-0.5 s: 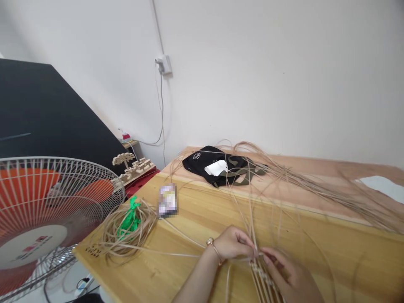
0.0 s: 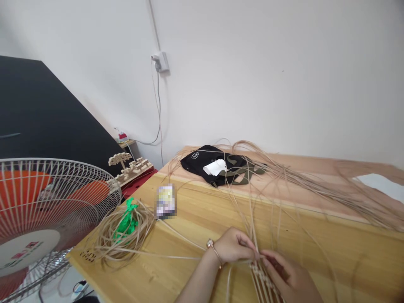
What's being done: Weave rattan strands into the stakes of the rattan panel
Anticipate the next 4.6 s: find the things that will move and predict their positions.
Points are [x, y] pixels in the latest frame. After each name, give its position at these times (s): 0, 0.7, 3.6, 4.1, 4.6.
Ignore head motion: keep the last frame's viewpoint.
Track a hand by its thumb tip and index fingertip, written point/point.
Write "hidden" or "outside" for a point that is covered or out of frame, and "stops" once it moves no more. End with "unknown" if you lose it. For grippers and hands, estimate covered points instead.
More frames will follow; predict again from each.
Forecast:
left hand: [263, 260]/[261, 256] [264, 262]/[262, 257] [259, 256]/[263, 255] [258, 248]/[264, 254] [246, 244]/[261, 251]

